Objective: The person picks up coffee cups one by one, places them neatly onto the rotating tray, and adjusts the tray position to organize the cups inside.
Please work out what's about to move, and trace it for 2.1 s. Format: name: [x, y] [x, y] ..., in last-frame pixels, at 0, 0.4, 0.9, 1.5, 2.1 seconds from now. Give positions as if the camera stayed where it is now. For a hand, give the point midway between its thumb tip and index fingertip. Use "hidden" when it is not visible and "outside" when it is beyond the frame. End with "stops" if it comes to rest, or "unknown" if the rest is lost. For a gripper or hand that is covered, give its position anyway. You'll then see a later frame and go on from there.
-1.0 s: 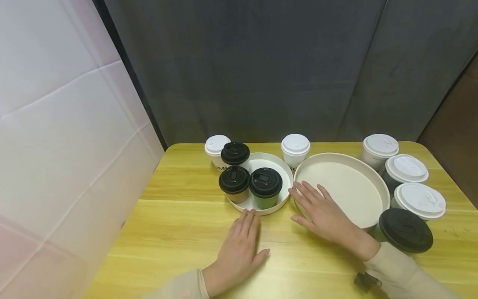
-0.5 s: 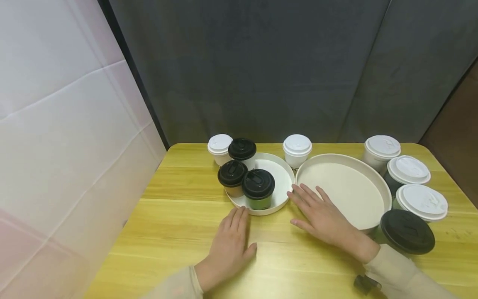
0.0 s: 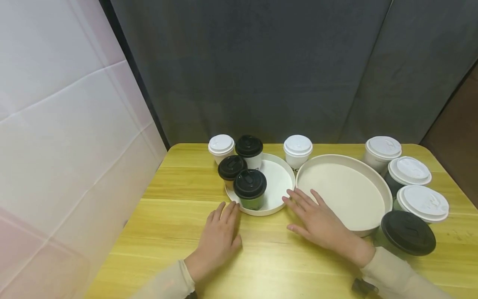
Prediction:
left hand: [228, 217] [218, 209] [213, 202] [210, 197] [205, 153]
right hand: [275, 210] [270, 214] [265, 216] [264, 218] [258, 179]

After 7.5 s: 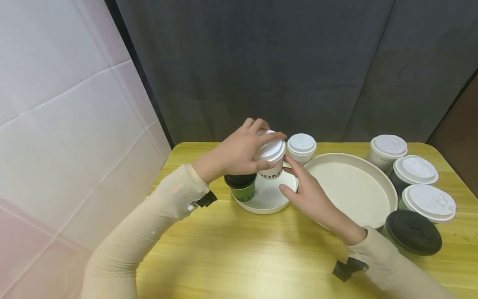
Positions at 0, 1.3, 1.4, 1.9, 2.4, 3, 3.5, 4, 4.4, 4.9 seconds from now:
white cup with white lid: [271, 155] [278, 184] [278, 184] [277, 186] [276, 188] stops
left hand: [269, 151] [277, 182] [277, 183] [276, 186] [275, 187] [274, 186] [277, 179] [276, 192] [267, 212] [260, 222]
right hand: [271, 169] [278, 193] [278, 194] [277, 196] [277, 197] [276, 198] [280, 196] [290, 194] [291, 200] [289, 208]

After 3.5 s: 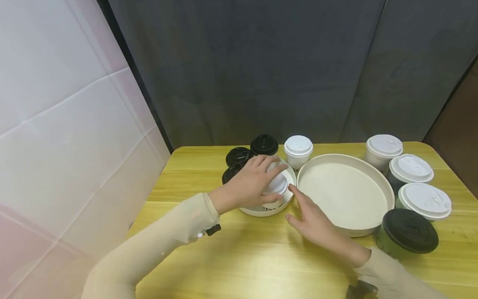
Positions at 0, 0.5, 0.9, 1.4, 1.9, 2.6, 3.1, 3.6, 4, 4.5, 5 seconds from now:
white cup with white lid: [273, 189] [270, 189] [270, 189] [270, 189] [268, 190] [261, 191] stops
left hand: [274, 181] [272, 193] [264, 214] [258, 223] [255, 224] [247, 222] [254, 223] [296, 233] [320, 227] [350, 227] [363, 229]
right hand: [278, 198] [288, 195] [288, 201] [286, 209] [286, 211] [286, 212] [291, 209] [319, 205] [352, 210] [380, 223] [388, 227]

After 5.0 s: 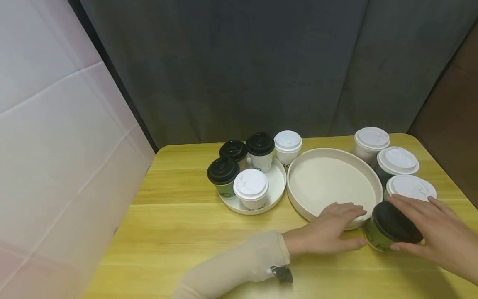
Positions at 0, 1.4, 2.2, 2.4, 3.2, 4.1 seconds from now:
large green cup with black lid: [393, 226] [398, 219] [377, 198] [367, 193] [329, 182] [317, 185]
left hand: [353, 224] [368, 220] [348, 198] [339, 193] [300, 186] [290, 191]
right hand: [377, 221] [377, 214] [357, 195] [348, 190] [309, 178] [299, 183]

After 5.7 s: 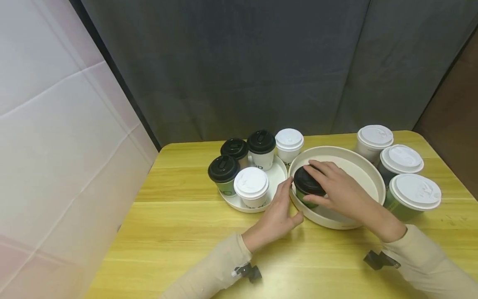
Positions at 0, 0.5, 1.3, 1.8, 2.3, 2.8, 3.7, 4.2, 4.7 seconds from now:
large green cup with black lid: [310, 186] [312, 186] [312, 186] [312, 186] [310, 184] [306, 178] [304, 172] stops
left hand: [285, 193] [303, 203] [324, 239] [322, 241] [319, 241] [308, 235] [297, 226] [294, 223] [295, 222]
right hand: [294, 182] [305, 180] [339, 219] [343, 227] stops

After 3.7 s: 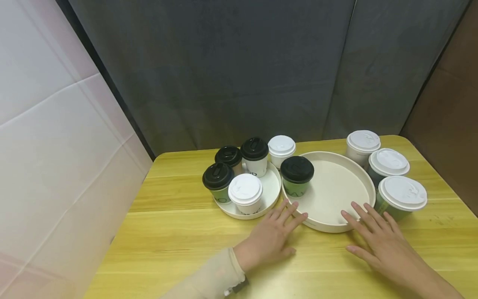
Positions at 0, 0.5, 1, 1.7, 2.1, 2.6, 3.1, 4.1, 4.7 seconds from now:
green cup with white lid: [399, 198] [399, 198] [399, 198] [399, 198] [399, 198] [399, 198] [399, 198] [408, 187] [389, 187]
left hand: [291, 230] [288, 227] [290, 226] [331, 218] [353, 209] [364, 204] [367, 204] [373, 201] [357, 197]

